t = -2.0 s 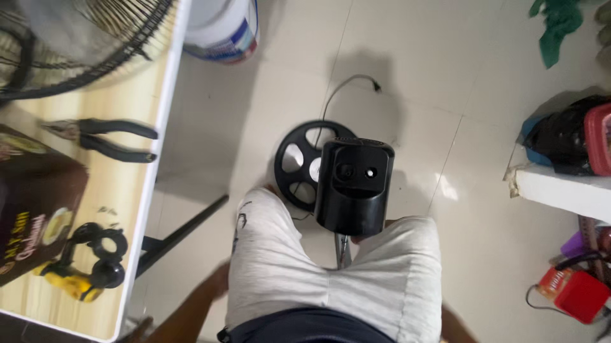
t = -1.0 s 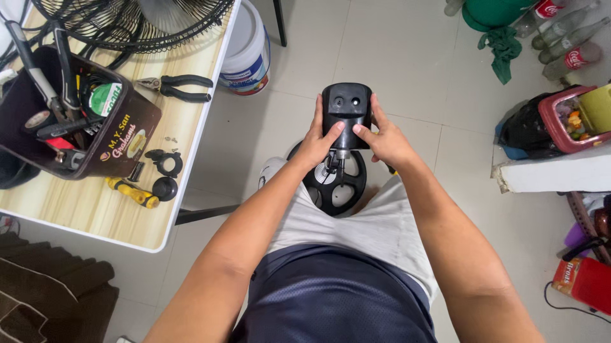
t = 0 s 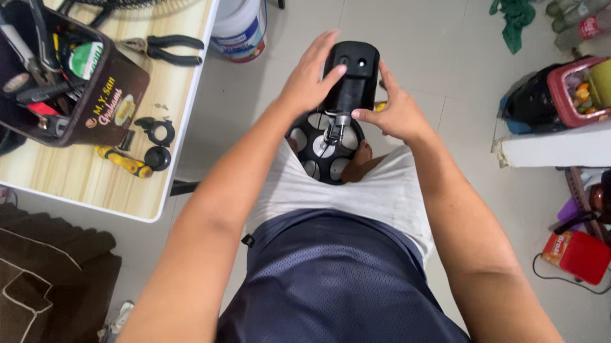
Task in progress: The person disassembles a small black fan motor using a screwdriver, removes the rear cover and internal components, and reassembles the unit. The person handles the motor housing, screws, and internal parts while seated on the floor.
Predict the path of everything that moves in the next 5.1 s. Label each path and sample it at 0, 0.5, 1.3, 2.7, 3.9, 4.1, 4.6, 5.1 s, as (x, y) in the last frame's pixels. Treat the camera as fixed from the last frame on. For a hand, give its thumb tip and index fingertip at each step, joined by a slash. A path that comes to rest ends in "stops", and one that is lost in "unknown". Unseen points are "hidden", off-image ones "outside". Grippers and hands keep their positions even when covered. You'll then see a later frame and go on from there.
black fan motor housing: (351, 78) (351, 67) (357, 71) (308, 94) (308, 94) (308, 94) (337, 84) (341, 80)
yellow and black long screwdriver: (381, 106) (378, 96) (380, 107) (212, 157) (59, 194) (58, 197) (70, 205) (70, 205)
small black knob: hidden hidden hidden hidden (166, 128) (331, 69) (360, 56) (357, 57)
left hand: (341, 71)/(331, 35) (344, 50)/(350, 30) (351, 59)/(342, 32) (209, 197)/(195, 176) (82, 216)/(57, 212) (77, 214)/(59, 212) (325, 121)/(292, 88) (361, 105)/(325, 62)
right hand: (355, 115)/(386, 58) (358, 106)/(380, 55) (357, 110)/(388, 62) (202, 107)/(193, 114) (197, 128)/(185, 109) (339, 68)/(337, 52) (362, 59)/(364, 48) (361, 56)/(361, 52)

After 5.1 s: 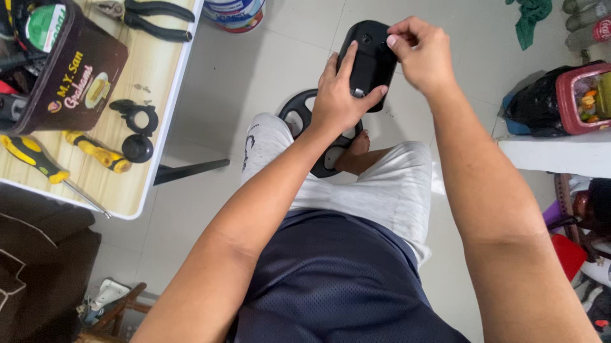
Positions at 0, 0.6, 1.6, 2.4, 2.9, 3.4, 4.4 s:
black fan motor housing: (368, 63) (371, 64) (366, 73) (388, 53) stops
small black knob: (390, 39) (392, 42) hidden (409, 27) stops
round black flat-topped knob: (121, 106) (121, 106) (121, 106) (135, 93) (148, 81) (283, 77) (416, 49)
left hand: (386, 93)/(353, 40) (386, 94)/(355, 41) (374, 100)/(340, 53) (151, 158)/(116, 147) (132, 156)/(111, 151) (260, 98)/(253, 88) (392, 76)/(367, 31)
right hand: (392, 39)/(392, 33) (391, 38)/(393, 42) (354, 37)/(356, 29) (142, 113)/(133, 101) (141, 83)/(137, 81) (281, 80)/(272, 76) (422, 50)/(418, 39)

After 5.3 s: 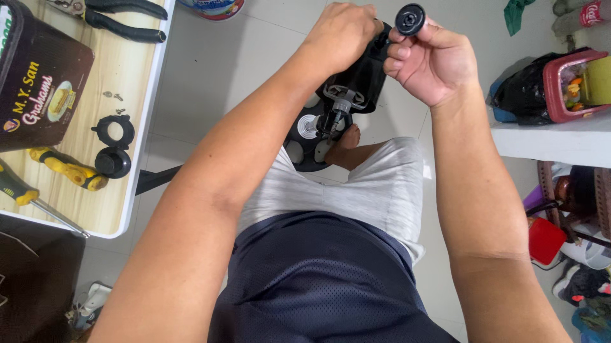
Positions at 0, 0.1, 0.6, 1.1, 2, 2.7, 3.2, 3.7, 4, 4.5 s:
round black flat-topped knob: (411, 19) (417, 17) (415, 25) (408, 35) (369, 37) (362, 39) (363, 41) (361, 49) stops
left hand: (371, 32)/(372, 32) (371, 30)/(371, 29) (361, 32)/(365, 29) (362, 37)/(367, 31) (349, 45)/(355, 34) (348, 44)/(354, 33) (359, 45)/(344, 23) (358, 48)/(347, 38) stops
right hand: (424, 21)/(413, 28) (429, 19)/(417, 28) (431, 27)/(421, 29) (424, 34)/(419, 24) (381, 33)/(374, 24) (377, 41)/(367, 35) (370, 43)/(369, 29) (372, 39)/(373, 39) stops

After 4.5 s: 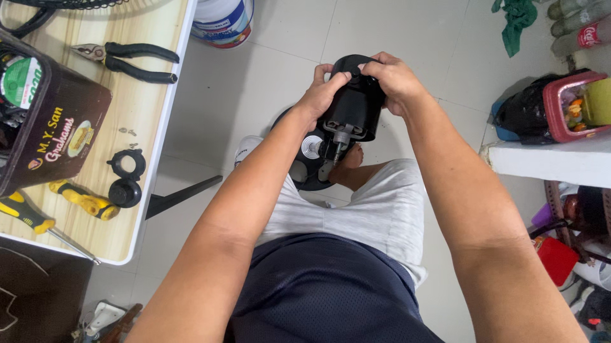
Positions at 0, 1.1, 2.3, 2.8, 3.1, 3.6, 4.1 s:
black fan motor housing: (353, 98) (357, 91) (359, 93) (360, 93) (355, 89) (360, 86) (337, 84)
round black flat-topped knob: (353, 73) hidden hidden hidden (349, 60) stops
left hand: (349, 73)/(338, 68) (368, 98)/(338, 54) (373, 100)/(345, 56) (373, 99)/(342, 60) (365, 95)/(337, 58) (327, 82)/(334, 74) (264, 155)/(262, 163)
right hand: (363, 66)/(363, 65) (360, 70)/(371, 57) (368, 70)/(381, 68) (363, 69)/(372, 63) (373, 55)/(386, 51) (391, 82)/(386, 77) (423, 118)/(422, 117)

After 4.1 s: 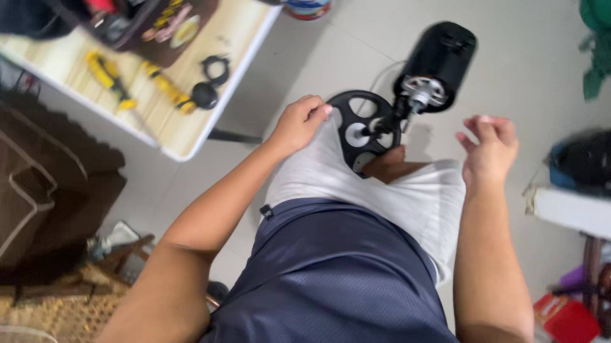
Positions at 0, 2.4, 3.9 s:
right hand: (485, 115)/(483, 115) (430, 72)/(446, 47) (413, 85)/(390, 88)

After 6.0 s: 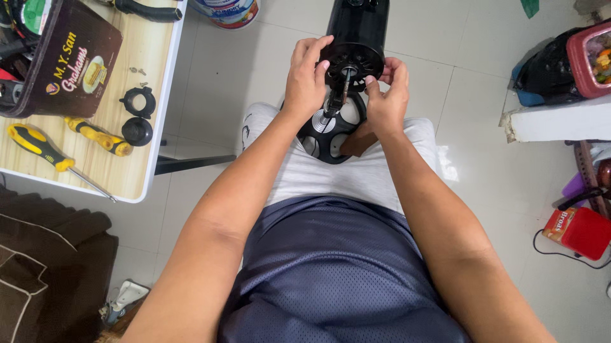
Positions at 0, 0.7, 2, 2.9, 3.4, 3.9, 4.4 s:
left hand: (324, 63)/(330, 36) (319, 62)/(325, 38) (315, 60)/(320, 35) (332, 64)/(336, 27) (335, 53)/(362, 20) (334, 50)/(363, 17) (312, 78)/(307, 55)
right hand: (369, 78)/(384, 59) (371, 76)/(386, 60) (367, 77)/(390, 43) (385, 64)/(390, 24) (381, 43)/(385, 22) (380, 45)/(389, 23) (399, 56)/(408, 39)

